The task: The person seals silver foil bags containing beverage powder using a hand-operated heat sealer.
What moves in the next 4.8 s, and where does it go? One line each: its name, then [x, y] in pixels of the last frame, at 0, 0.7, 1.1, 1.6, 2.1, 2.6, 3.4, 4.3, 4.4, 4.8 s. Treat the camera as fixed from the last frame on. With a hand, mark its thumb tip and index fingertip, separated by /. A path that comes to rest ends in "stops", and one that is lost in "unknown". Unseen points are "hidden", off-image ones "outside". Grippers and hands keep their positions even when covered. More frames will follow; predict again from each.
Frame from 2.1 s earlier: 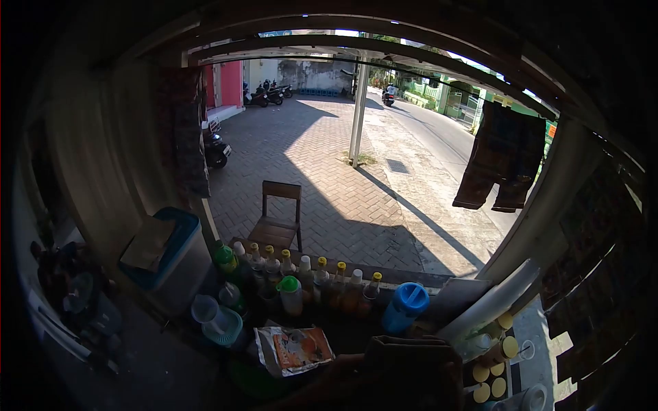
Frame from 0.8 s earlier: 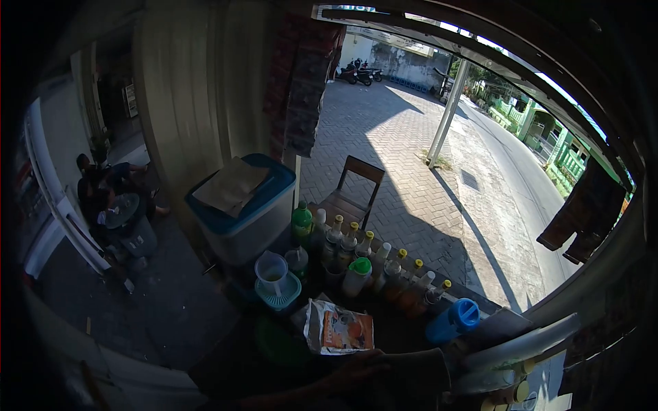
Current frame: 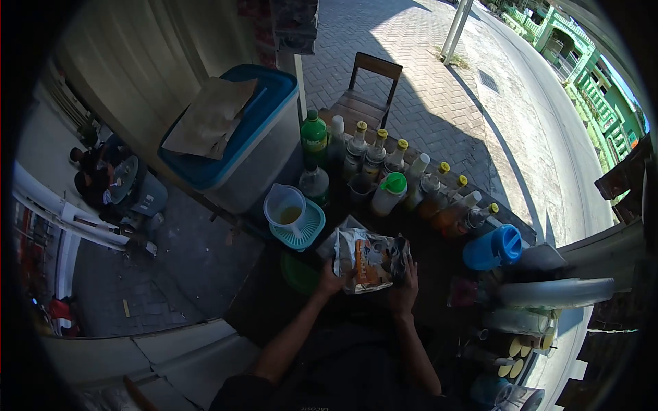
silver foil bag: [365, 261] [349, 261] [369, 266] [377, 261] [349, 251] [401, 255] [407, 256] [369, 253] [369, 249] [370, 264]
folded dark gray cloth: [398, 261] [394, 255] [424, 238] [342, 267] [407, 267] [449, 256] [392, 281] [403, 273] [383, 271] [408, 261]
orange paper label with white back: [373, 262] [360, 271] [382, 263] [388, 264] [358, 253] [410, 266] [418, 269] [377, 262] [377, 250] [381, 271]
left hand: [352, 269]/[338, 255] [348, 271]/[341, 265] [348, 262]/[344, 256] [327, 249]/[341, 248] [332, 233]/[328, 235] [405, 223]/[410, 236] [393, 232]/[408, 241] [374, 267]/[366, 255] [363, 266]/[356, 255] [356, 267]/[350, 255]
right hand: [394, 275]/[402, 257] [386, 271]/[383, 255] [431, 253]/[433, 234] [354, 272]/[351, 259] [412, 267]/[409, 262] [441, 268]/[447, 257] [406, 305]/[414, 276] [403, 278]/[403, 274] [388, 275]/[393, 270] [407, 279]/[413, 270]

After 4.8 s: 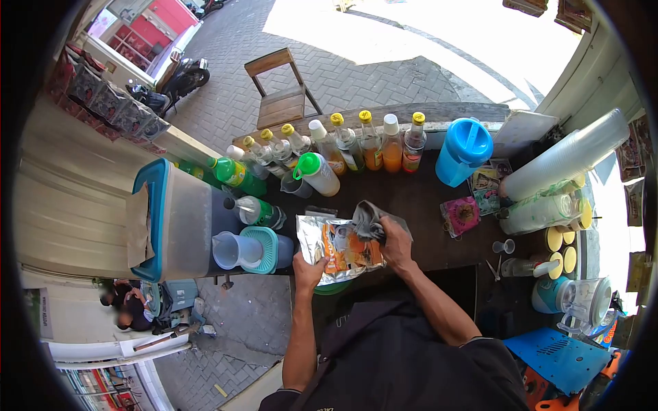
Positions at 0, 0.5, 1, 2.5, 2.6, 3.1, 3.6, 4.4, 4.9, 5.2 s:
silver foil bag: [338, 248] [336, 250] [321, 206] [360, 255] [364, 254] [353, 270] [342, 256] [312, 273] [334, 270] [347, 256]
folded dark gray cloth: [374, 222] [404, 236] [374, 203] [441, 221] [441, 221] [441, 221] [441, 221] [441, 221] [441, 221] [431, 225]
orange paper label with white back: [351, 248] [347, 251] [322, 211] [358, 264] [363, 262] [361, 264] [365, 233] [403, 222] [377, 201] [377, 201]
left hand: [327, 257]/[316, 250] [305, 215]/[301, 221] [303, 196]/[298, 214] [293, 244]/[290, 258] [291, 240]/[289, 258] [309, 227]/[324, 249] [286, 230]/[301, 248] [264, 242]/[277, 258] [292, 239]/[307, 254] [308, 230]/[320, 239]
right hand: [382, 240]/[382, 229] [401, 247]/[404, 239] [379, 220]/[381, 210] [418, 226]/[417, 230] [426, 216]/[424, 223] [404, 220]/[400, 227] [380, 254]/[384, 256] [433, 216]/[429, 226] [426, 230]/[448, 215] [431, 239]/[454, 235]

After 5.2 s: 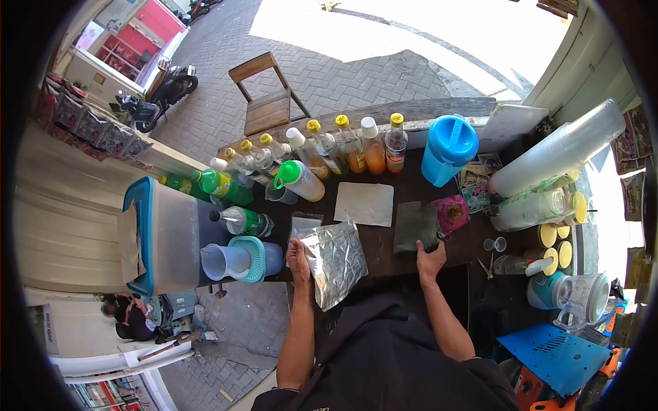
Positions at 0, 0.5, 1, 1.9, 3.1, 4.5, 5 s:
silver foil bag: [332, 262] [319, 264] [317, 264] [350, 248] [363, 270] [366, 266] [368, 261]
folded dark gray cloth: [416, 227] [417, 229] [418, 231] [406, 238] [336, 250] [352, 216] [385, 208]
left hand: [292, 238]/[304, 246] [286, 261]/[286, 253] [304, 274]/[298, 266] [340, 270]/[334, 264] [360, 293]/[357, 293] [326, 275]/[334, 281] [333, 279]/[337, 276]
right hand: [419, 241]/[443, 234] [423, 243]/[432, 239] [416, 242]/[438, 236] [399, 247]/[418, 229] [358, 251]/[356, 242] [368, 216]/[376, 208] [389, 209]/[400, 200]

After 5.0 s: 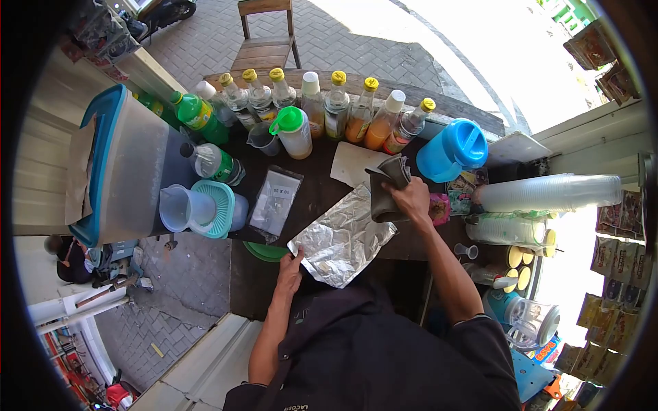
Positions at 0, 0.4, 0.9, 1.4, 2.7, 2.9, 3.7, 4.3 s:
silver foil bag: [342, 236] [338, 238] [338, 235] [334, 213] [327, 207] stops
folded dark gray cloth: [390, 188] [365, 249] [369, 237] [420, 223] [390, 214] [384, 204] [383, 221] [390, 202]
left hand: [303, 249]/[306, 246] [335, 281]/[331, 263] [332, 278]/[327, 262] [299, 238]/[300, 236] [353, 237]/[344, 231] stops
right hand: [385, 190]/[395, 184] [376, 256]/[382, 247] [377, 244]/[384, 237] [413, 232]/[422, 222] [383, 218]/[400, 207] [377, 213]/[393, 204] [380, 226]/[397, 220] [383, 215]/[403, 208]

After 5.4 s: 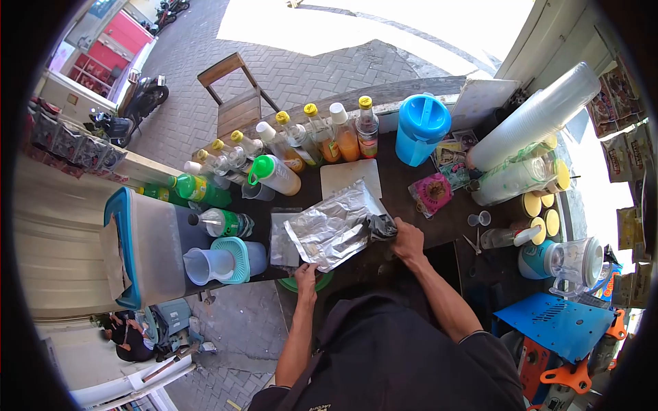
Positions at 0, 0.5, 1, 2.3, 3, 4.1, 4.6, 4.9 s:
folded dark gray cloth: [379, 228] [352, 245] [341, 253] [351, 229] [345, 190] [379, 197] [313, 250] [353, 277]
left hand: [314, 260]/[316, 263] [343, 267]/[341, 271] [343, 268]/[343, 272] [304, 247]/[302, 248] [304, 248]/[305, 249] [304, 251]/[307, 251] [283, 254]/[299, 243] [301, 248]/[304, 242]
right hand: [389, 237]/[395, 228] [371, 247]/[370, 235] [363, 249]/[365, 239] [347, 236]/[359, 219] [341, 194]/[354, 182] [378, 198]/[387, 190] [320, 263]/[306, 256] [358, 286]/[344, 285]

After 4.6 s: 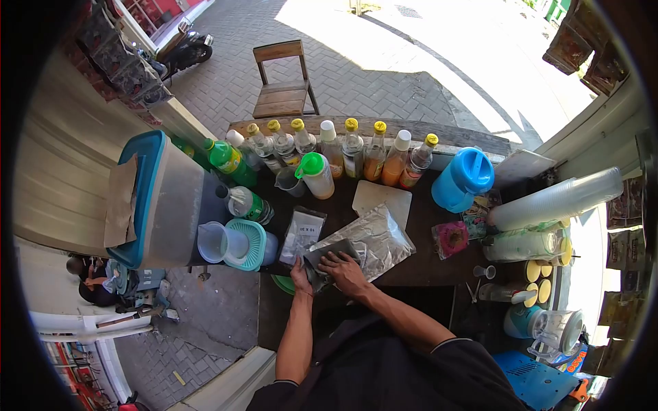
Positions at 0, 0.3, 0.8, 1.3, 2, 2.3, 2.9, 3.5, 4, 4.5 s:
silver foil bag: [365, 247] [364, 249] [364, 248] [368, 245] [427, 222] [390, 245] [387, 242] [375, 256] [379, 257] [379, 260]
folded dark gray cloth: [329, 259] [361, 295] [378, 286] [413, 299] [429, 310] [429, 312] [378, 270] [403, 227] [416, 211] [400, 209]
left hand: [298, 254]/[315, 248] [318, 253]/[321, 248] [331, 267]/[329, 269] [368, 233]/[367, 235] [402, 224]/[409, 228] [358, 271]/[364, 266] [361, 280]/[359, 283] [357, 288]/[357, 292] [349, 283]/[353, 286] [347, 284]/[352, 287]
right hand: [333, 273]/[320, 262] [364, 305]/[350, 300] [380, 297]/[369, 282] [416, 308]/[415, 294] [430, 313]/[433, 310] [431, 311]/[434, 309] [388, 277]/[392, 263] [408, 246]/[409, 236] [419, 227]/[421, 219] [401, 221]/[407, 211]

